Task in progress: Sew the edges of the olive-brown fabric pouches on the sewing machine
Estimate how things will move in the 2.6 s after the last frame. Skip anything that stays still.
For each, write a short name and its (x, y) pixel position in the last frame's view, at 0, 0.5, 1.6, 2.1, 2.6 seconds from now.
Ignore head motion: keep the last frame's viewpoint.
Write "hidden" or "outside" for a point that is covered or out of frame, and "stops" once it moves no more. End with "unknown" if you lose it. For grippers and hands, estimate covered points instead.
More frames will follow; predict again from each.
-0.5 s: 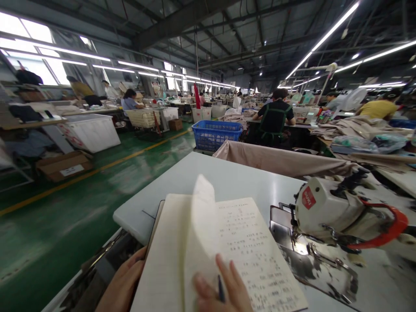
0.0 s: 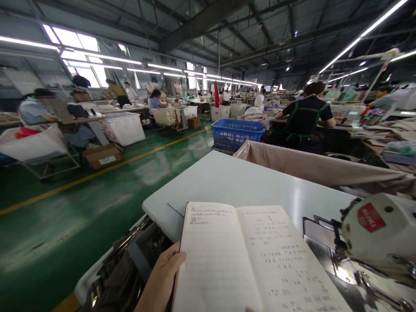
lined notebook with handwriting: (244, 260) hidden (250, 240) stops
black and clear pen: hidden (246, 230) (241, 240) stops

